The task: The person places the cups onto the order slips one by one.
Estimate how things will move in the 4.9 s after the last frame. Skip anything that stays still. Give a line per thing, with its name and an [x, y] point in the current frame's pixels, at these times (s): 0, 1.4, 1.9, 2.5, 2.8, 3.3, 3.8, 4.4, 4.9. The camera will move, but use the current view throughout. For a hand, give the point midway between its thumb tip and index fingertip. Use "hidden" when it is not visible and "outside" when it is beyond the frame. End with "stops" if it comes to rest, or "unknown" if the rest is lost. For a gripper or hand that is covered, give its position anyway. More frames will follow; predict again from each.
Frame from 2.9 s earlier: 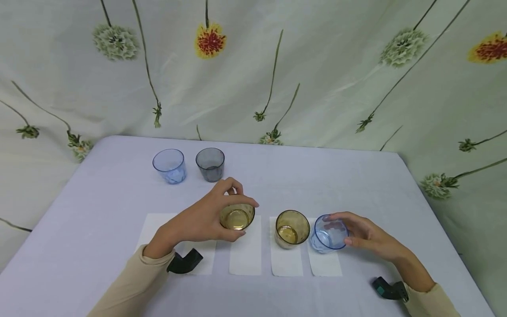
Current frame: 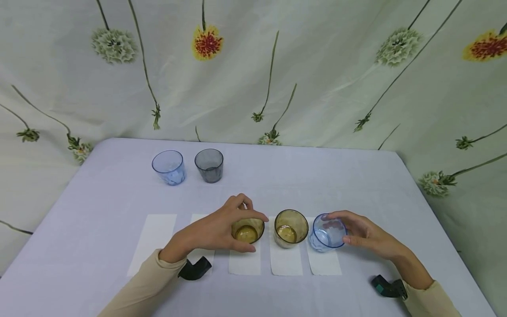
left hand: [252, 236] [216, 172] [212, 160] [214, 159] [214, 160] stops

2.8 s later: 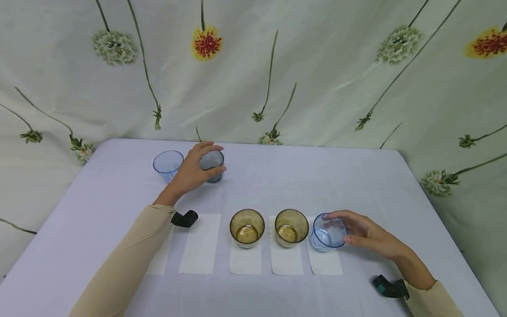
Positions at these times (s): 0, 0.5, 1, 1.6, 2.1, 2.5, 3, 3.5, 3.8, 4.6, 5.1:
gray glass cup: [211, 166] [211, 166] [211, 166] [210, 166] [210, 167] [210, 169] [208, 173] [210, 181] [208, 186] [205, 197] [201, 209]
left hand: [214, 160] [213, 160] [213, 160] [212, 161] [212, 163] [213, 164] [212, 168] [214, 178] [213, 184] [210, 200] [207, 213]

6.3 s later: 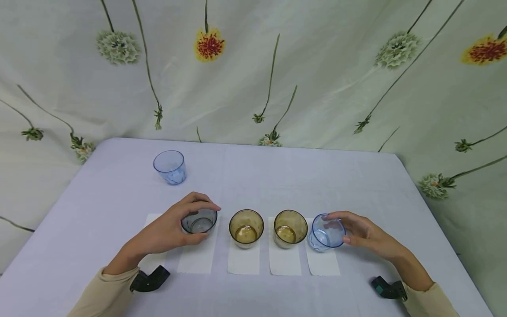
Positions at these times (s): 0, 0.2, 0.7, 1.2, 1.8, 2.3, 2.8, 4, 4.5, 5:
left hand: [204, 224] [204, 224] [203, 229] [203, 230] [204, 230] [200, 219] [191, 201] [160, 156] stops

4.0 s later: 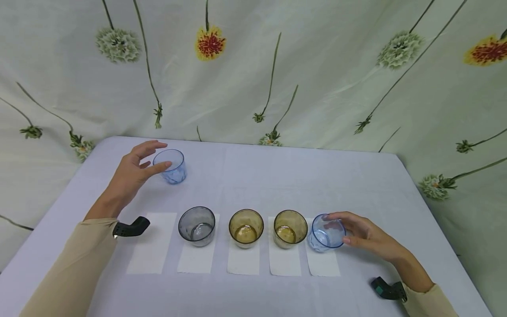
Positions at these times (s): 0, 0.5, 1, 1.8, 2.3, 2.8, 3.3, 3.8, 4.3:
blue glass cup: [170, 166] [170, 166] [170, 166] [171, 166] [171, 167] [160, 171] [148, 181] [146, 201] [146, 218]
left hand: [160, 155] [161, 156] [164, 155] [169, 157] [169, 157] [159, 161] [146, 176] [146, 197] [146, 216]

